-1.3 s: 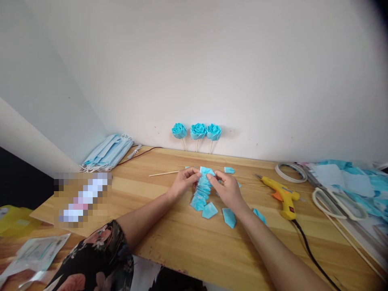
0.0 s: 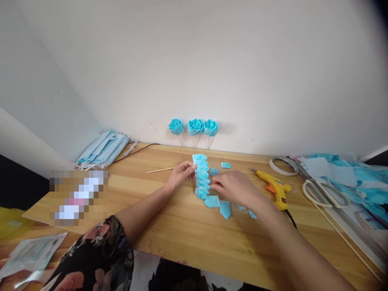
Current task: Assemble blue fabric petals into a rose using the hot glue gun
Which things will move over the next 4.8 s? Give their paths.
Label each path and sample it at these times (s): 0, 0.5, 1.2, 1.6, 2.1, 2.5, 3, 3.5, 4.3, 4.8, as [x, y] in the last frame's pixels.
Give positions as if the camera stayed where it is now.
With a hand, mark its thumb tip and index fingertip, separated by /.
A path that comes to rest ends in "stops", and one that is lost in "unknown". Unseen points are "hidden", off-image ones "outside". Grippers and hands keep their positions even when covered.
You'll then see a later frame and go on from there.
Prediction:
loose blue fabric petal: [212, 201] [220, 204] stops
loose blue fabric petal: [225, 209] [231, 216] stops
left hand: [198, 165]/[195, 172] [194, 162]/[193, 169] [199, 166]/[197, 176] [205, 175]/[200, 179] [199, 167]/[198, 175] [205, 175]/[199, 179] [199, 167]/[197, 176] [205, 174]/[200, 173] [202, 170]/[201, 167] [205, 175]/[202, 166]
right hand: [213, 185]/[217, 192] [223, 204]/[219, 201] [205, 172]/[208, 180] [208, 175]/[218, 185] [207, 174]/[212, 182] [207, 175]/[217, 184] [208, 173]/[211, 182] [207, 175]/[214, 184] [207, 174]/[213, 181] [206, 177]/[210, 183]

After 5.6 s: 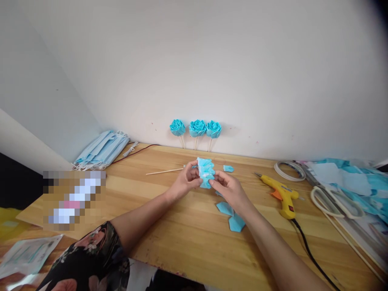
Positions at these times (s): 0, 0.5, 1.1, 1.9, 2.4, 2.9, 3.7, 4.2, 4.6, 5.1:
strip of joined blue fabric petals: [206, 172] [208, 172] [204, 168] [217, 169] [227, 165] [212, 173] [207, 172] [202, 174] [208, 179] [211, 192]
wooden stick with blue bud: [170, 171] [170, 171] [170, 171] [170, 171] [170, 166] [161, 170] stops
left hand: [206, 179]/[202, 164] [208, 182]/[205, 165] [204, 176]/[200, 161] [202, 174]/[202, 172] [168, 166]/[168, 168] [204, 172]/[212, 185] [203, 174]/[206, 172] [197, 167]/[200, 166] [204, 177]/[206, 170] [210, 182]/[205, 184]
right hand: [209, 179]/[209, 180] [208, 182]/[207, 179] [208, 181]/[206, 167] [223, 170]/[220, 162] [234, 166]/[231, 158] [218, 173]/[214, 164] [215, 174]/[212, 183] [207, 184]/[203, 181] [222, 169]/[211, 181] [209, 179]/[209, 178]

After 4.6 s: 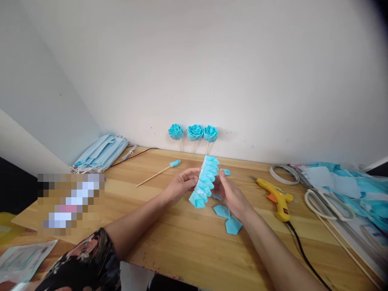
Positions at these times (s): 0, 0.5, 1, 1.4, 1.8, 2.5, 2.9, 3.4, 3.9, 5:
strip of joined blue fabric petals: [205, 182] [207, 195] [207, 205] [206, 209] [205, 203] [206, 201] [208, 193] [206, 190] [207, 190] [205, 186]
left hand: [201, 180]/[203, 173] [207, 185]/[202, 186] [210, 193]/[201, 196] [212, 197]/[203, 199] [209, 191]/[201, 194] [209, 189]/[201, 193] [204, 179]/[200, 190] [205, 183]/[200, 189] [207, 188]/[202, 190] [203, 180]/[198, 186]
right hand: [218, 172]/[208, 184] [206, 181]/[206, 181] [208, 179]/[214, 189] [208, 180]/[212, 191] [210, 178]/[215, 189] [212, 175]/[217, 188] [208, 180]/[213, 188] [207, 180]/[211, 189] [208, 180]/[215, 191] [213, 176]/[214, 190]

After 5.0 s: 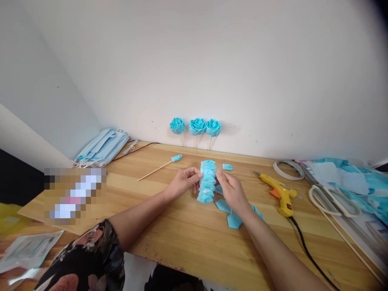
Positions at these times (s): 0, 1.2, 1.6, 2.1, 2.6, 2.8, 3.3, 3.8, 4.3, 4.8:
strip of joined blue fabric petals: [207, 181] [208, 185] [208, 180] [207, 181] [205, 175] [207, 173] [209, 173] [204, 168] [205, 168] [207, 170]
left hand: [205, 174]/[200, 181] [208, 178]/[200, 183] [202, 169]/[200, 180] [207, 178]/[200, 182] [203, 171]/[199, 177] [205, 175]/[204, 170] [207, 181]/[206, 169] [204, 174]/[199, 163] [205, 177]/[200, 161] [206, 179]/[203, 163]
right hand: [216, 171]/[217, 185] [212, 173]/[215, 186] [211, 173]/[217, 185] [206, 179]/[215, 186] [206, 178]/[206, 178] [207, 178]/[207, 176] [207, 180]/[208, 181] [210, 174]/[206, 166] [207, 179]/[205, 170] [211, 173]/[211, 178]

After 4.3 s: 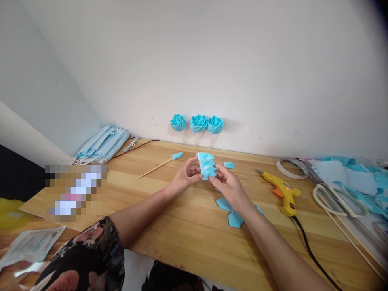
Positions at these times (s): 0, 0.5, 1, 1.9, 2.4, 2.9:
strip of joined blue fabric petals: [206, 166] [208, 168] [202, 168] [206, 187] [203, 191] [205, 193]
left hand: [206, 175]/[202, 159] [207, 177]/[204, 160] [198, 161]/[202, 163] [209, 174]/[215, 180] [209, 176]/[205, 183] [207, 173]/[209, 184]
right hand: [208, 177]/[206, 168] [212, 171]/[212, 176] [205, 179]/[205, 180] [218, 167]/[218, 176] [217, 168]/[221, 182] [216, 169]/[216, 179]

